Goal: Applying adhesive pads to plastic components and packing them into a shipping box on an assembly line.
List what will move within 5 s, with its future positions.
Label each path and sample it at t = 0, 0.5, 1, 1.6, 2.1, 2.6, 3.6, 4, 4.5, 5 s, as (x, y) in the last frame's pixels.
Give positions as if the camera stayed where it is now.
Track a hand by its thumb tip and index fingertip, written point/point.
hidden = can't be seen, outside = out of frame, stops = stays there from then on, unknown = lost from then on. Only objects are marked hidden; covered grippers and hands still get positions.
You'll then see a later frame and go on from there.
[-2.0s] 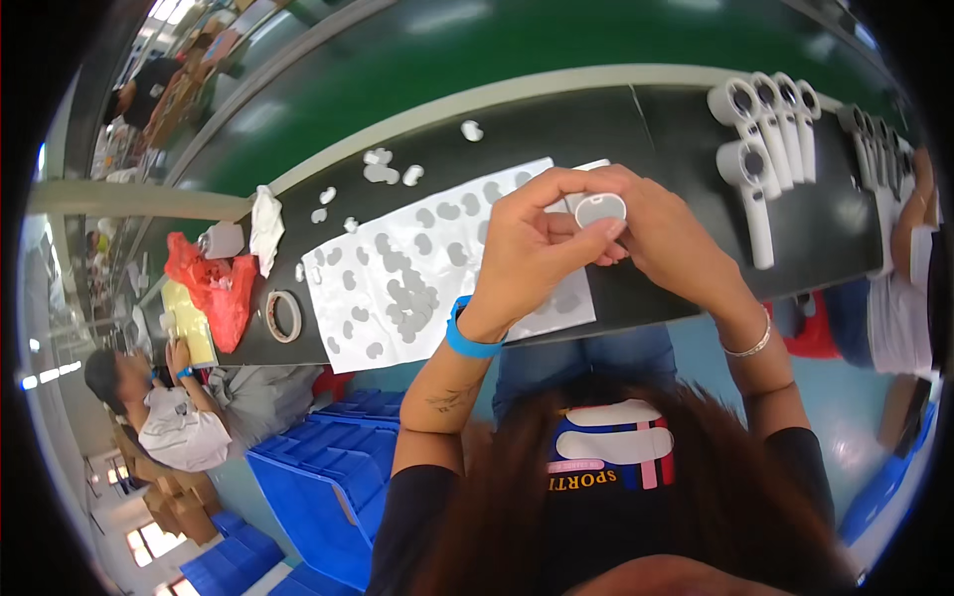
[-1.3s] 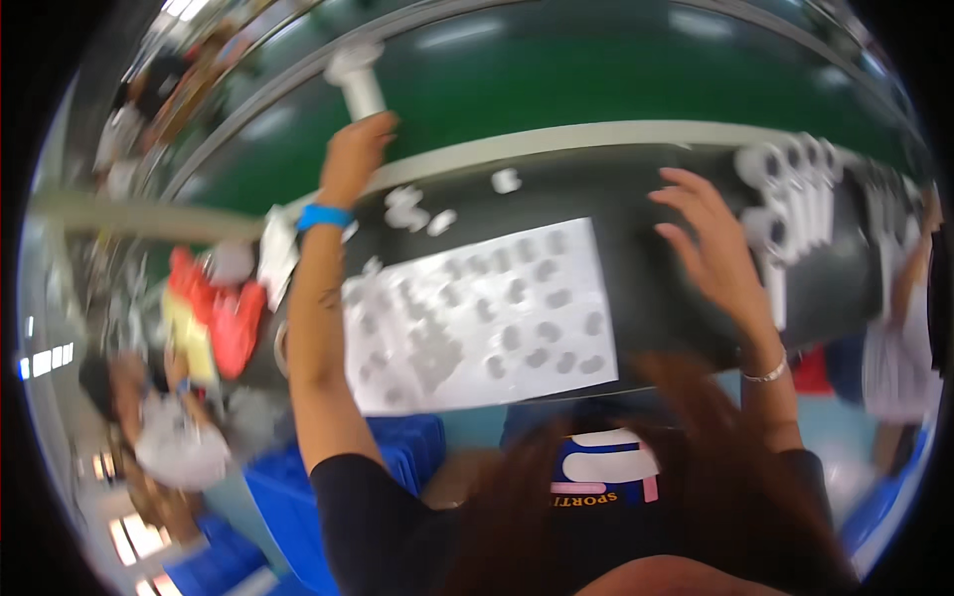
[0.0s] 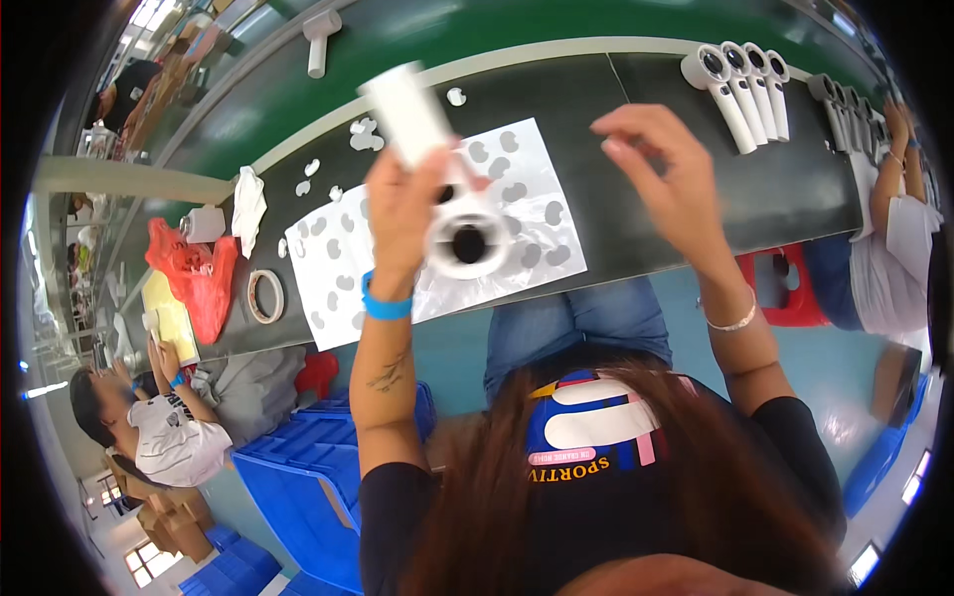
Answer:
white handheld fan: (320, 39) (320, 39) (320, 39) (320, 39) (320, 39) (320, 39) (320, 39) (249, 95) stops
white handheld fan: (437, 171) (476, 200) (482, 193) (575, 130) (557, 119) (571, 116) (616, 118) (630, 137) (642, 148) (597, 125)
gray adhesive pad: hidden (512, 144) (539, 127) (672, 163) (596, 137) hidden hidden hidden hidden hidden
left hand: (440, 154)/(450, 146) (466, 172)/(493, 166) (465, 153)/(489, 157) (585, 156)/(590, 115) (589, 146)/(557, 84) (588, 139)/(549, 92) (443, 106)/(446, 74) (235, 143)/(253, 111) (236, 149)/(247, 127) (249, 78)/(244, 63)
right hand: (609, 157)/(607, 116) (522, 142)/(524, 134) (539, 128)/(542, 116) (678, 170)/(670, 146) (603, 154)/(598, 99) (602, 144)/(596, 132) (619, 48)/(631, 26) (650, 62)/(650, 30) (676, 79)/(676, 48) (605, 60)/(610, 27)

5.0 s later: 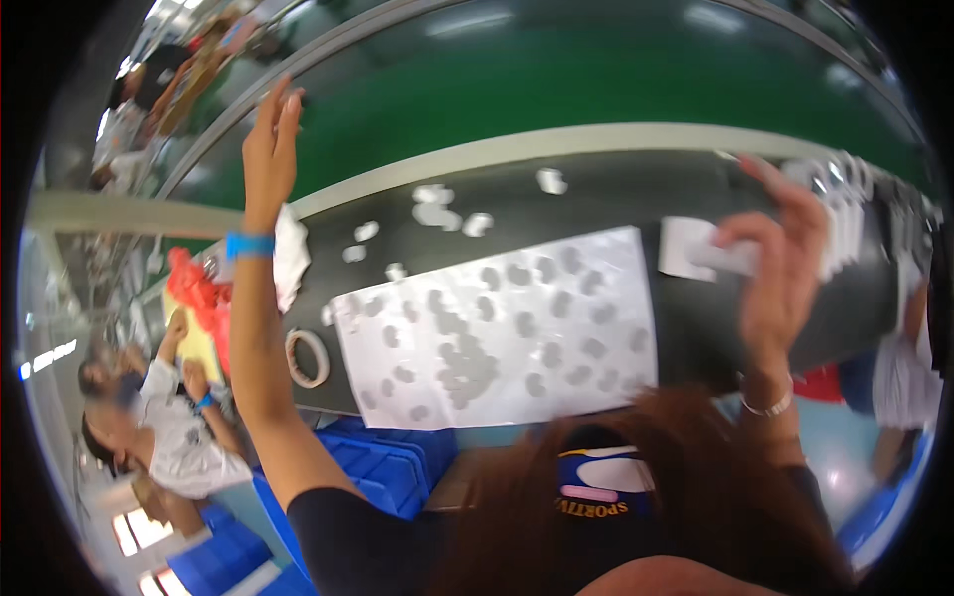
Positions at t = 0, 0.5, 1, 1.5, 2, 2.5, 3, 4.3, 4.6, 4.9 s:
white handheld fan: (287, 123) (303, 168) (303, 168) hidden hidden hidden hidden hidden hidden hidden
white handheld fan: (710, 250) (751, 341) (760, 398) (767, 407) (771, 410) (772, 402) (770, 400) (762, 402) (725, 394) (729, 382)
gray adhesive pad: hidden (771, 289) (754, 395) (747, 405) (748, 407) (748, 407) (746, 408) (730, 387) (697, 384) (700, 367)
left hand: (295, 103)/(290, 78) (712, 335)/(720, 282) (718, 402)/(740, 350) (724, 415)/(748, 374) (727, 415)/(746, 373) (725, 413)/(745, 374) (722, 412)/(744, 375) (708, 394)/(734, 364) (702, 385)/(708, 368) (723, 380)/(719, 363)
right hand: (766, 228)/(778, 181) (784, 316)/(797, 285) (771, 396)/(777, 377) (762, 409)/(804, 344) (761, 412)/(802, 355) (760, 413)/(802, 359) (758, 411)/(800, 363) (773, 374)/(808, 330) (685, 365)/(680, 330) (693, 352)/(686, 324)

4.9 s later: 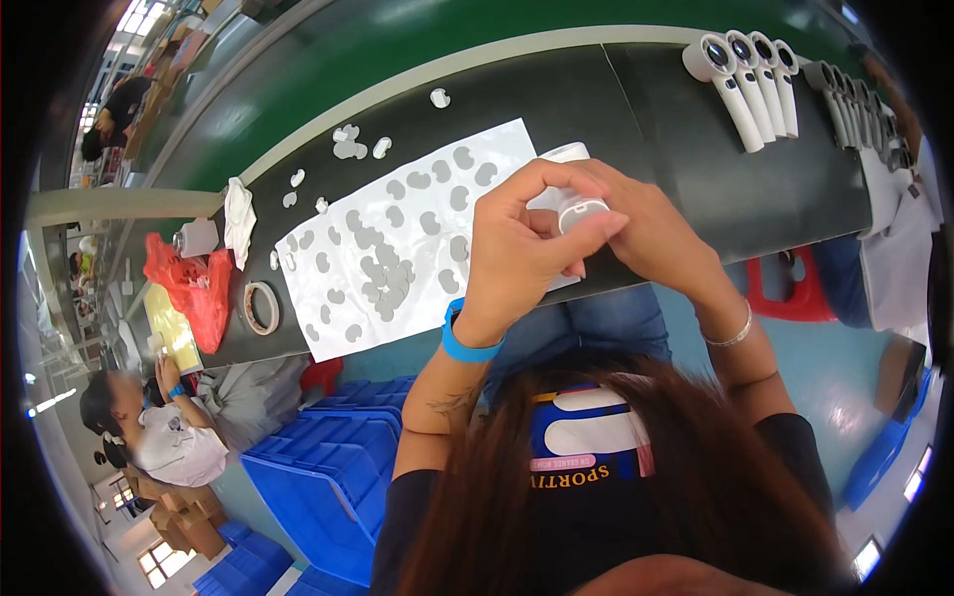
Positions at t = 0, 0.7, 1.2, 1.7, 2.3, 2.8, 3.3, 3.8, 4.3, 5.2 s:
white handheld fan: (574, 186) outside outside stops
white handheld fan: (724, 86) (724, 86) (724, 86) (724, 86) (724, 86) (724, 86) (711, 90) (708, 114) (727, 117) (740, 118)
gray adhesive pad: hidden hidden (498, 152) (544, 138) (725, 145) (759, 189) (776, 203) (754, 172) (745, 160) (752, 167)
left hand: (603, 215)/(594, 199) (355, 105)/(356, 84) (486, 221)/(463, 177) (507, 208)/(478, 171) (700, 158)/(719, 131) (736, 173)/(760, 156) (733, 129)/(753, 127) (702, 159)/(725, 115) (727, 187)/(736, 127) (732, 172)/(746, 141)
right hand: (587, 215)/(564, 183) outside (501, 163)/(496, 151) (549, 137)/(550, 128) (736, 160)/(744, 148) (762, 201)/(771, 200) (780, 214)/(792, 213) (766, 184)/(772, 170) (762, 171)/(765, 161) (768, 177)/(769, 165)

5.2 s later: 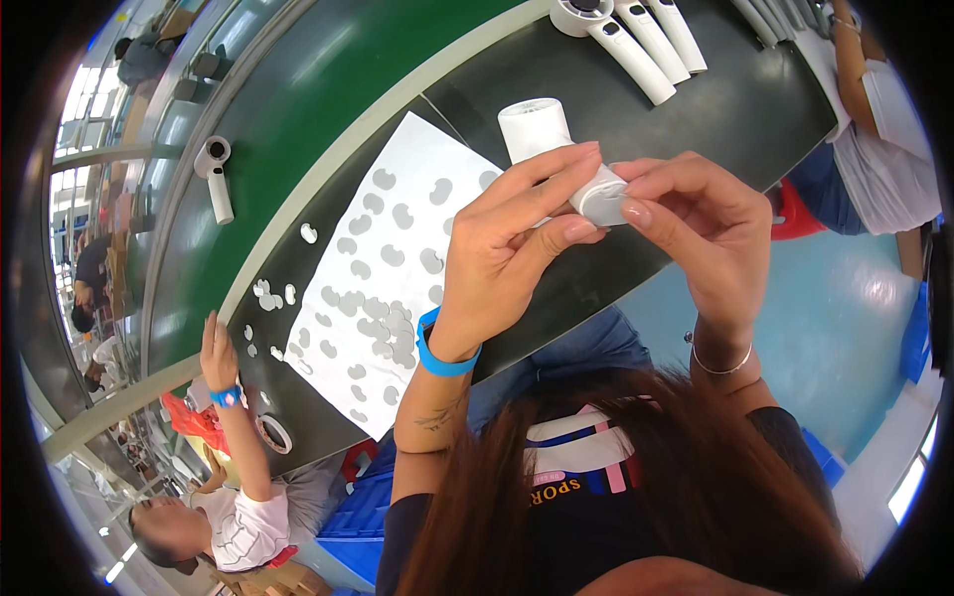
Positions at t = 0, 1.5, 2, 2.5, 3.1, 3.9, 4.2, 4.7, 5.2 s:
white handheld fan: (558, 158) (569, 162) (521, 159) (335, 157) (260, 86) stops
white handheld fan: (611, 37) (611, 37) (611, 37) (611, 37) (611, 37) (611, 37) (611, 37) (591, 75) (581, 163)
gray adhesive pad: (605, 207) (612, 217) (540, 191) (384, 179) hidden hidden hidden hidden hidden
gray adhesive pad: hidden hidden hidden hidden hidden (407, 128) (715, 131) (780, 189) (664, 234)
left hand: (584, 220)/(595, 163) (592, 229)/(607, 179) (542, 206)/(539, 163) (319, 162)/(345, 161) (397, 218)/(377, 195) (406, 212)/(385, 194) (615, 106)/(631, 83) (613, 121)/(637, 93) (605, 225)/(601, 168)
right hand: (634, 210)/(634, 188) (630, 212)/(671, 151) (551, 191)/(517, 143) (412, 150)/(351, 138) (360, 65)/(349, 58) (429, 129)/(429, 127) (723, 159)/(738, 132) (785, 199)/(795, 191) (682, 245)/(693, 220)

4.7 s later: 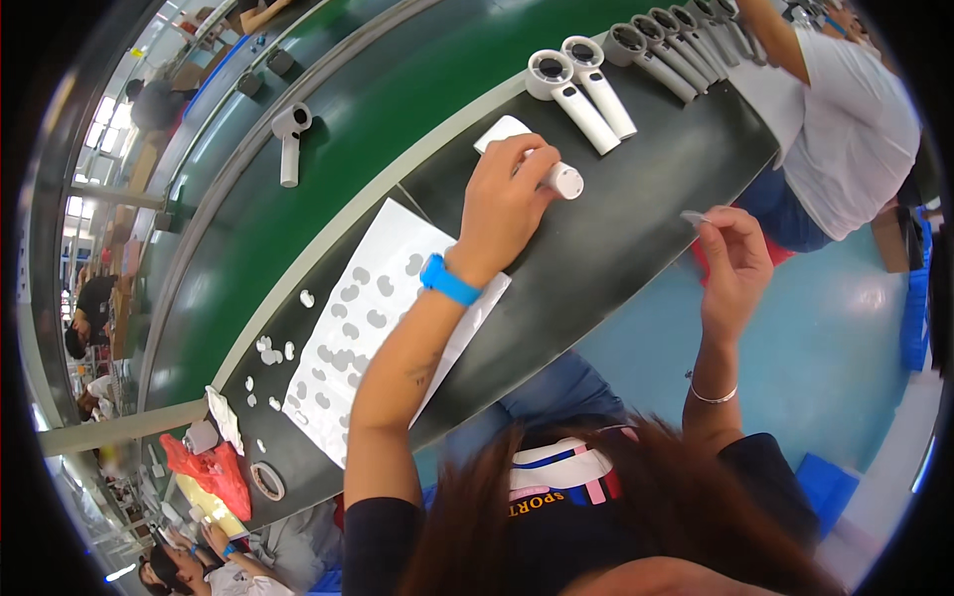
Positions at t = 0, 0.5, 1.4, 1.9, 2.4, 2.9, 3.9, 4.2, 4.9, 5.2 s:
white handheld fan: (529, 156) (515, 230) (524, 245) (525, 244) (528, 246) stops
gray adhesive pad: (695, 219) (580, 274) (561, 283) (561, 284) (564, 286) stops
left hand: (551, 192)/(564, 166) (541, 277)/(529, 231) (547, 301)/(548, 250) stops
right hand: (701, 226)/(708, 217) (596, 280)/(602, 258) (581, 281)/(606, 221) (581, 282)/(604, 224) (580, 284)/(606, 221) (582, 285)/(607, 224) (577, 289)/(603, 227) (575, 291)/(603, 230) (592, 286)/(622, 231) (593, 287)/(622, 233)

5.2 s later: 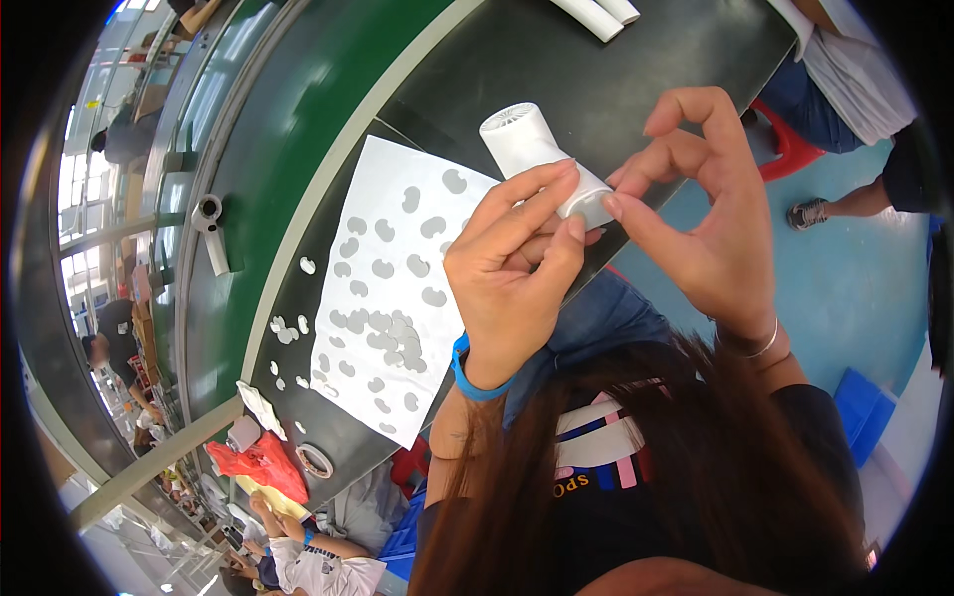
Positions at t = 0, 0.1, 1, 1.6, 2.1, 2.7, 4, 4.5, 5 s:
white handheld fan: (541, 161) (540, 161) (516, 181) (535, 190) (527, 197) (493, 198) (282, 95) (267, 107) (267, 107)
gray adhesive pad: (590, 210) (590, 210) (535, 204) (585, 216) (579, 216) (564, 202) hidden hidden hidden
gray adhesive pad: hidden hidden hidden hidden hidden hidden hidden (466, 184) (593, 133)
left hand: (569, 219)/(572, 171) (569, 219)/(572, 171) (560, 210)/(535, 172) (562, 204)/(565, 183) (534, 198)/(559, 188) (497, 199)/(536, 176) (356, 267)/(329, 248) (467, 237)/(425, 205) (515, 124)/(502, 85)
right hand: (626, 199)/(655, 126) (624, 198)/(655, 126) (552, 201)/(523, 165) (562, 204)/(544, 169) (558, 198)/(542, 167) (548, 187)/(522, 160) (317, 73)/(296, 76) (469, 180)/(461, 165) (596, 129)/(583, 112)

